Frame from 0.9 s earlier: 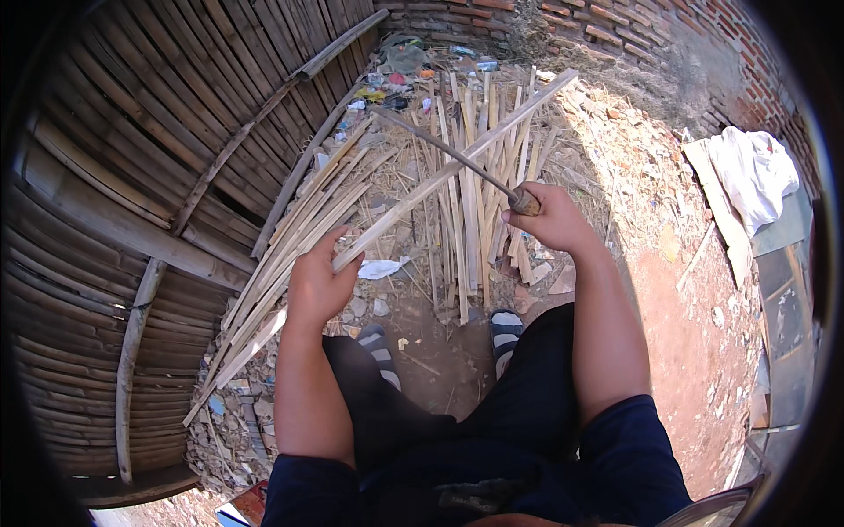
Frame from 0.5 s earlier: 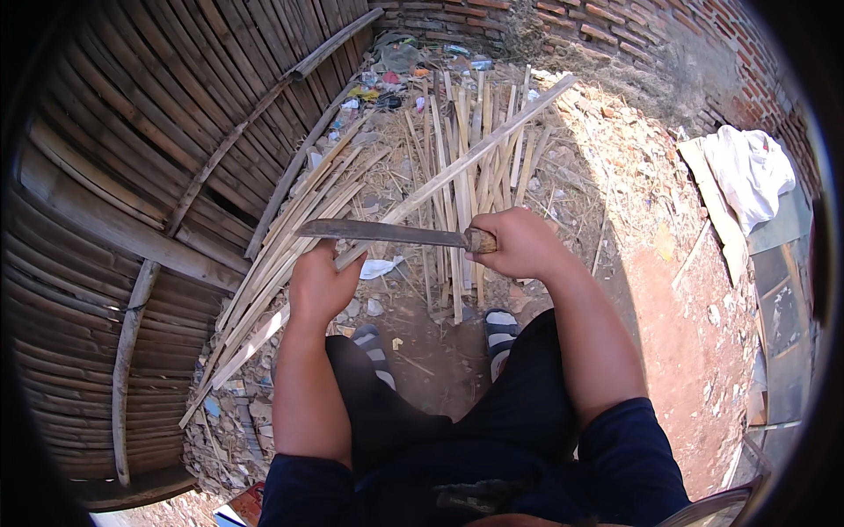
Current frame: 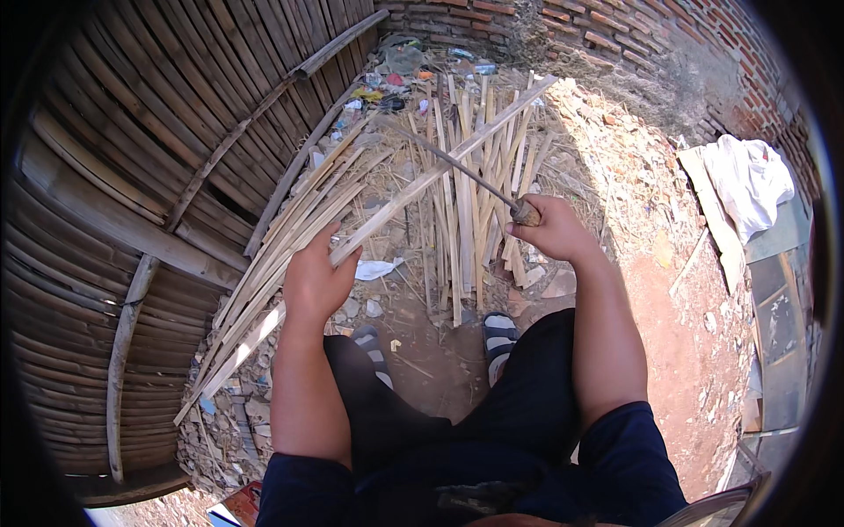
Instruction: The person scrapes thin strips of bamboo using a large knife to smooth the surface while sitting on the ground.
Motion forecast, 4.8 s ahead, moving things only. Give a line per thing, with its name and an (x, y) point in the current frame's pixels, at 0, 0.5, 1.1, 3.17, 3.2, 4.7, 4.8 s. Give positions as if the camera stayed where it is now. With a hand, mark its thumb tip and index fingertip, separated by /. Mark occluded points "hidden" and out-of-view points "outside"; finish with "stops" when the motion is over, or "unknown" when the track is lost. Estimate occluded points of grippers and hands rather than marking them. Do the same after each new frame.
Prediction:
large knife with wooden handle: (468, 173) (509, 133) (498, 149) (462, 167) (449, 181) (433, 190) (485, 149)
long pale bamboo strip: (393, 207) (390, 207) (408, 223) (387, 203) (389, 204) (396, 215) (391, 210)
right hand: (507, 228)/(519, 219) (528, 207)/(539, 199) (515, 213)/(525, 207) (512, 230)/(524, 216) (506, 237)/(518, 222) (495, 233)/(509, 219) (516, 213)/(528, 204)

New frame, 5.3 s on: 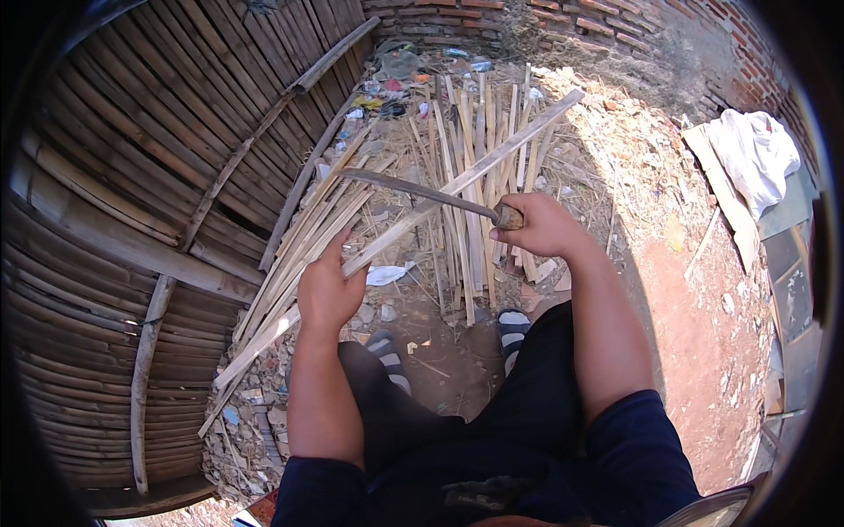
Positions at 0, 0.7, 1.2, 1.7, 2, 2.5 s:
large knife with wooden handle: (433, 195) (482, 154) (423, 207) (416, 234) (517, 133) (459, 170)
right hand: (495, 235)/(505, 217) (512, 212)/(523, 203) (493, 239)/(503, 223) (492, 253)/(499, 233) (531, 199)/(542, 191) (511, 222)/(519, 210)

